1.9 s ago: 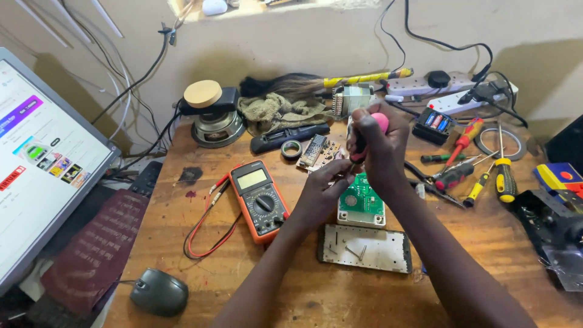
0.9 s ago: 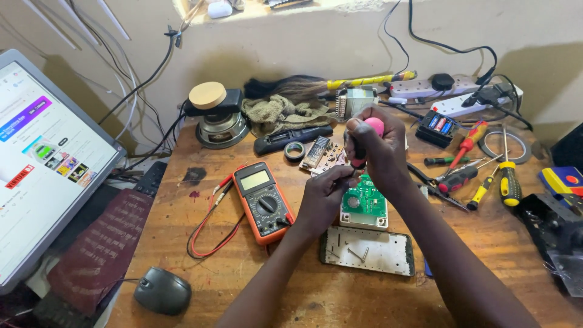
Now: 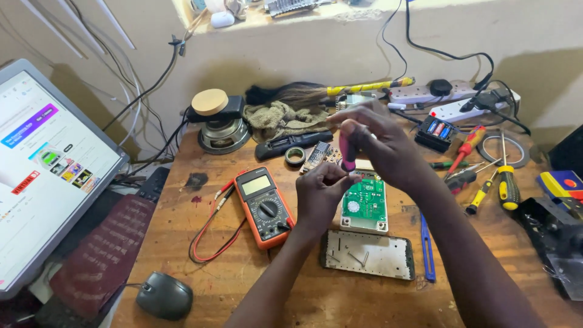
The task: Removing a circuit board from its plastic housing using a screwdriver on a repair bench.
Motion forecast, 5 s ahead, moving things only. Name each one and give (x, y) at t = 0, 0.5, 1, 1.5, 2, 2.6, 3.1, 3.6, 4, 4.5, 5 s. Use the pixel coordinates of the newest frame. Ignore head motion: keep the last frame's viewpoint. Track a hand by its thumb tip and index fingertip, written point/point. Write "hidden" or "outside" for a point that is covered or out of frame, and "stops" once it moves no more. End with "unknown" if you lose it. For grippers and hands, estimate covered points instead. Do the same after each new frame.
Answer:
pink and black screwdriver: (348, 157) (355, 154) (361, 154) (358, 151) (383, 140) (441, 151) (473, 175) (469, 170) (474, 161) (464, 172) (446, 154)
white plastic housing with green circuit board: (364, 201) (365, 199) (366, 202) (368, 200) (368, 199) (368, 198) (370, 193) (353, 192) (369, 203) (356, 194) (351, 188)
left hand: (358, 178)/(347, 177) (354, 172)/(354, 165) (365, 174)/(362, 166) (356, 192)/(350, 177) (343, 195)/(344, 194) (364, 230)/(364, 204) (370, 227)/(372, 178) (393, 221)/(376, 166) (385, 231)/(389, 179) (370, 218)/(367, 170) (378, 206)/(359, 163)
right hand: (347, 121)/(331, 121) (362, 124)/(335, 119) (333, 144)/(335, 114) (344, 146)/(344, 108) (378, 132)/(377, 89) (415, 151)/(411, 136) (457, 142)/(462, 142) (489, 120)/(498, 117) (517, 119)/(519, 120) (512, 142)/(534, 133) (478, 135)/(492, 110)

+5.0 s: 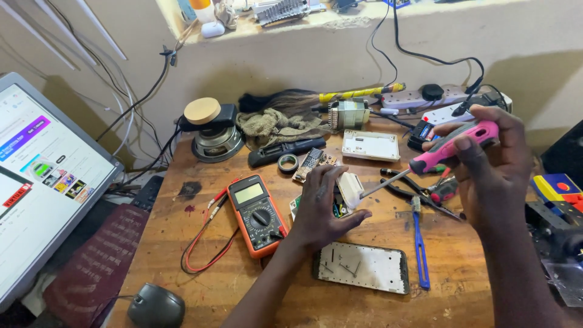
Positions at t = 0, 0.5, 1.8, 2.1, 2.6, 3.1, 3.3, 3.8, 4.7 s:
pink and black screwdriver: (432, 159) (425, 168) (417, 157) (391, 158) (360, 148) (365, 148) (358, 149) (357, 148) (363, 152)
white plastic housing with green circuit board: (341, 195) (340, 198) (336, 198) (333, 194) (325, 186) stops
left hand: (368, 213)/(349, 170) (363, 212)/(347, 173) (350, 218)/(340, 178) (347, 210)/(336, 171) (342, 201)/(327, 166) stops
right hand: (462, 141)/(474, 115) (502, 108)/(468, 129) (474, 110)/(446, 149) (431, 105)/(403, 134) (408, 112)/(374, 105) (417, 121)/(392, 94) (408, 113)/(380, 107) (384, 123)/(389, 96) (382, 121)/(396, 101)

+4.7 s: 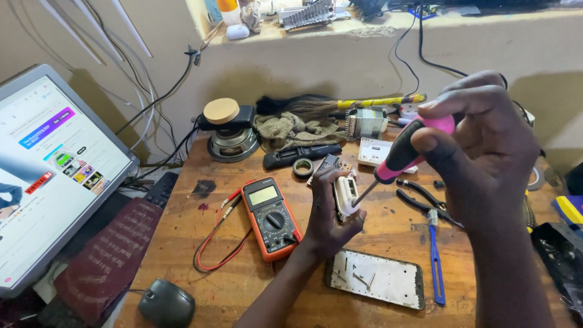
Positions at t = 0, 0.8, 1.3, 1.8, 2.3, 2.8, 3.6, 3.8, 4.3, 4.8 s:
pink and black screwdriver: (395, 164) (402, 169) (402, 163) (397, 160) (398, 163) (398, 159) stops
right hand: (419, 134)/(433, 116) (478, 128)/(447, 120) (483, 133)/(442, 115) (431, 135)/(440, 111) (420, 135)/(435, 118) (438, 131)/(432, 113) (434, 132)/(437, 110) (459, 131)/(440, 104) (469, 129)/(442, 105) (457, 135)/(428, 111)

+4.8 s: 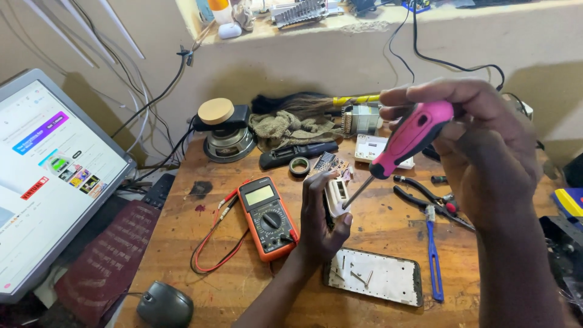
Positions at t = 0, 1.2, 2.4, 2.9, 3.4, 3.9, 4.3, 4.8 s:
pink and black screwdriver: (391, 159) (386, 161) (392, 164) (390, 156) (389, 158) (385, 155) (369, 160) (419, 142)
white plastic housing with green circuit board: (335, 199) (345, 201) (337, 198) (335, 197) (336, 196) (340, 196) (349, 209) (345, 221)
left hand: (347, 213)/(334, 176) (356, 217)/(343, 178) (347, 212)/(335, 177) (345, 211)/(333, 176) (348, 211)/(335, 177) (352, 211)/(339, 175) (340, 209)/(347, 177) (364, 212)/(361, 192)
right hand: (445, 133)/(415, 108) (411, 124)/(398, 105) (411, 134)/(441, 111) (451, 114)/(433, 94) (451, 107)/(433, 96) (435, 115)/(417, 91) (383, 121)/(383, 100) (462, 84)/(460, 63)

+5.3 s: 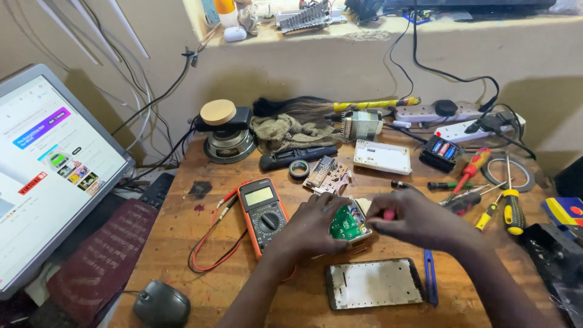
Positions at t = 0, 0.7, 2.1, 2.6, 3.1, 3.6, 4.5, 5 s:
pink and black screwdriver: (392, 215) (428, 257) (411, 253) (471, 294) (457, 290) (541, 306) (434, 259) (411, 256)
white plastic housing with green circuit board: (342, 225) (338, 217) (336, 217) (336, 217) (343, 215) (345, 218) (346, 215) (360, 211)
black-edged phone screen panel holding screws: (375, 284) (375, 284) (375, 284) (379, 291) (411, 272) (504, 271) (515, 286) (515, 286)
left hand: (348, 247)/(350, 204) (338, 253)/(351, 244) (341, 265)/(338, 266) (359, 280)/(366, 268) (377, 235)/(383, 228) (395, 229)/(400, 220) (370, 239)/(364, 191) (376, 234)/(364, 180)
right hand: (372, 221)/(365, 224) (365, 254)/(362, 249) (349, 263)/(349, 262) (388, 327)/(368, 261) (413, 306)/(411, 256) (486, 290)/(520, 259) (401, 222)/(403, 212) (381, 222)/(387, 207)

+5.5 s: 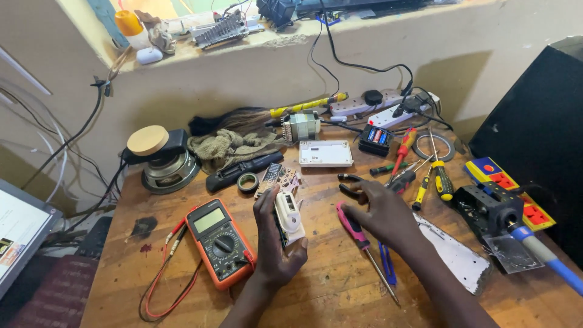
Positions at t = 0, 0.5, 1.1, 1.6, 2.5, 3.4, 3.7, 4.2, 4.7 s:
pink and black screwdriver: (364, 244) (353, 244) (311, 166) (291, 170) (273, 173) (254, 179) (258, 183) (233, 180) (231, 179)
white plastic housing with green circuit board: (289, 219) (285, 219) (281, 220) (282, 220) (278, 231) (273, 242) stops
left hand: (302, 241)/(277, 190) (313, 235)/(273, 191) (302, 233)/(275, 196) (300, 229)/(275, 197) (275, 221)/(293, 219) (266, 216)/(286, 218) (278, 220)/(273, 219) (265, 213)/(281, 215) (266, 215)/(281, 213)
right hand: (342, 207)/(351, 189) (325, 235)/(334, 206) (318, 148)/(334, 95) (303, 167)/(305, 105) (288, 159)/(283, 123) (236, 174)/(229, 120) (233, 182)/(248, 85) (220, 155)/(212, 103) (201, 173)/(211, 83)

